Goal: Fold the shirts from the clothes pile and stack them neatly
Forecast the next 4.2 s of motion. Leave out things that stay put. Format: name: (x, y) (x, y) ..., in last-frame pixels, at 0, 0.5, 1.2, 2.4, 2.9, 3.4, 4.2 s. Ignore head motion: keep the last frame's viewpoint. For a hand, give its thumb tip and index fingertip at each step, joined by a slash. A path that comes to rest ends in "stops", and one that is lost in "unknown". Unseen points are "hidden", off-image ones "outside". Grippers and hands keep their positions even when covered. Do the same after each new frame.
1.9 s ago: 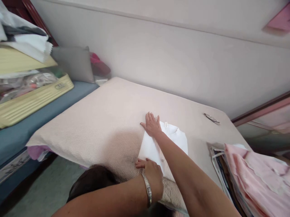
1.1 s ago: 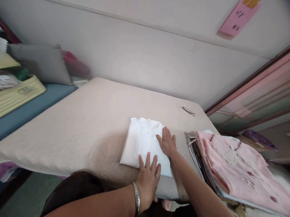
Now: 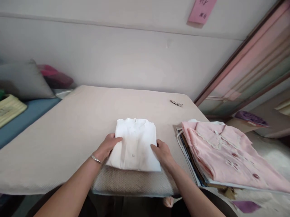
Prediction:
white buttoned shirt: (135, 145) (183, 148) (232, 148) (226, 149) stops
left hand: (124, 139)/(121, 139) (168, 136)/(159, 129) (216, 142)/(211, 139) (193, 164)/(186, 150) (119, 164)/(114, 154) (118, 166)/(115, 157) (117, 166)/(114, 157)
right hand: (153, 146)/(153, 147) (210, 142)/(204, 138) (269, 152)/(262, 150) (239, 153)/(246, 139) outside/(206, 195) outside/(207, 199) outside/(209, 200)

